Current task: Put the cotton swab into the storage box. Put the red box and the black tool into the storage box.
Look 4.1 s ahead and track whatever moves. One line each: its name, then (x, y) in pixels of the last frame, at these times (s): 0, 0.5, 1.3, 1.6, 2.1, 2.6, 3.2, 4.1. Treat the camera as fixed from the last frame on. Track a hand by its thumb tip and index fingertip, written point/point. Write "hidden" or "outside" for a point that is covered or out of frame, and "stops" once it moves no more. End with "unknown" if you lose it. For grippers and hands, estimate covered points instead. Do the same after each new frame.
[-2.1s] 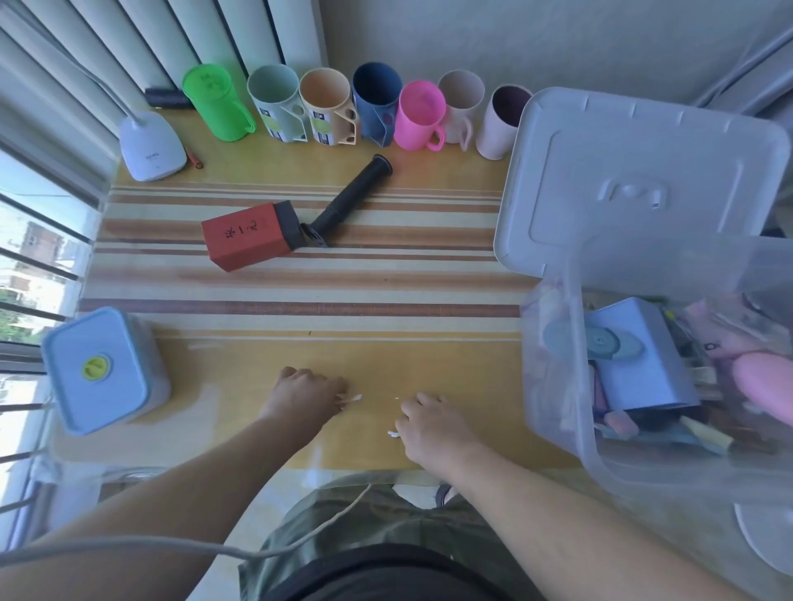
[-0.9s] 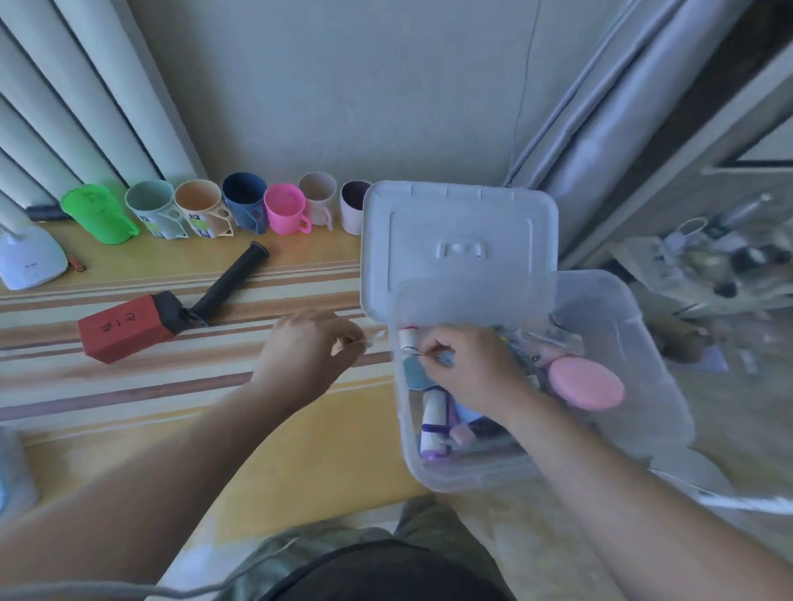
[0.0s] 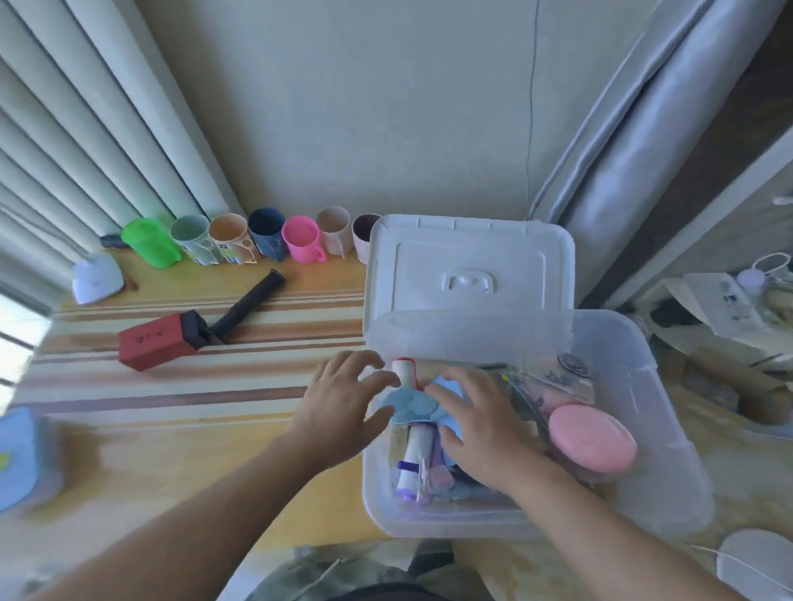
red box with black end: (161, 340) (161, 340) (150, 336) (226, 312) (472, 383) (526, 400) (519, 377) hidden
left hand: (391, 411)/(394, 389) (137, 368)/(135, 328) (131, 360)/(116, 313) (198, 327)/(191, 257) (441, 372)/(466, 325) (518, 400)/(515, 349) (485, 376)/(491, 334) (217, 337)/(220, 322)
right hand: (451, 433)/(432, 390) (227, 352)/(210, 328) (161, 347)/(169, 314) (232, 350)/(239, 292) (449, 463)/(494, 390) (521, 453)/(558, 414) (490, 423)/(515, 359) (260, 319)/(249, 291)

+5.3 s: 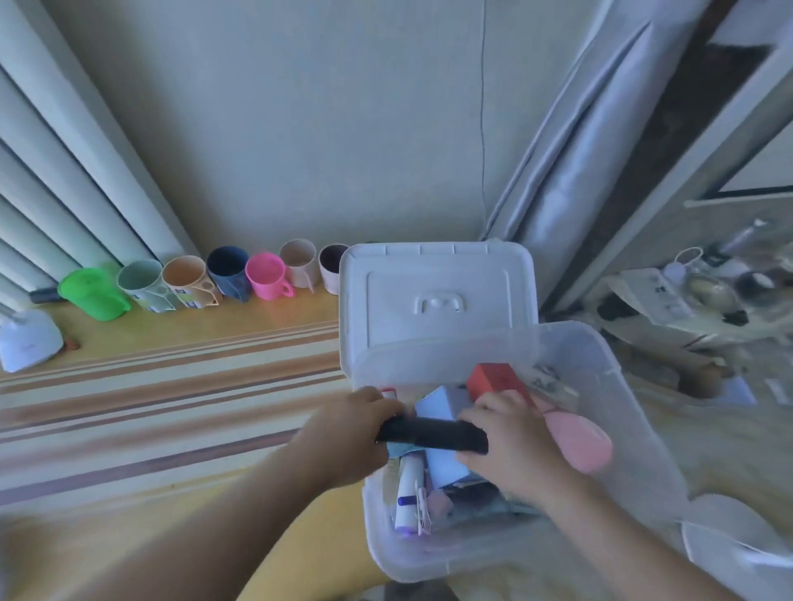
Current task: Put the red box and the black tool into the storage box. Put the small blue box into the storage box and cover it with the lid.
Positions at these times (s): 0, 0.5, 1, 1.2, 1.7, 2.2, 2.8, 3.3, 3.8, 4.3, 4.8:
black handle-shaped tool: (430, 434) (462, 497) (477, 480) (453, 498) stops
small blue box with yellow valve: outside outside outside outside outside outside outside (9, 566) (97, 450) (460, 414) (452, 439)
left hand: (379, 439)/(405, 417) (394, 511)/(400, 495) (372, 512)/(415, 476) (435, 469)/(438, 422) (251, 464)/(236, 402) outside outside outside (34, 520)/(2, 411) (420, 463)/(428, 360) (439, 491)/(455, 393)
right hand: (459, 454)/(459, 429) (498, 502)/(480, 475) (475, 472)/(464, 474) (466, 457)/(456, 405) (329, 449)/(323, 389) outside outside (54, 577)/outside (134, 502)/(98, 402) (491, 470)/(483, 370) (484, 489)/(468, 400)

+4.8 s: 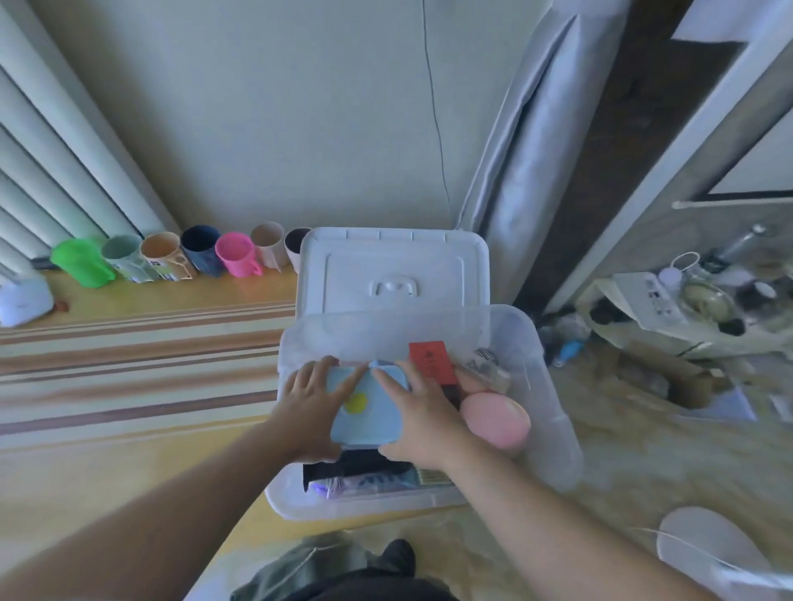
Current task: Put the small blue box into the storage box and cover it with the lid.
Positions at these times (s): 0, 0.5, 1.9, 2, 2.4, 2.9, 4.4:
small blue box with yellow valve: (362, 404) (359, 384) (342, 380) (342, 380) (342, 380) hidden hidden
white storage box lid: (393, 286) (393, 286) (400, 254) (403, 248) (415, 275) (400, 363) (357, 375)
left hand: (341, 449)/(364, 360) (346, 431)/(353, 353) (309, 257)/(276, 200) (304, 250)/(278, 199) (252, 267)/(277, 265) (336, 450)/(322, 388) (268, 409)/(231, 363)
right hand: (382, 450)/(377, 368) (370, 422)/(373, 350) (480, 258)/(516, 197) (494, 251)/(531, 189) (589, 233)/(564, 230) (500, 430)/(520, 353) (434, 415)/(455, 364)

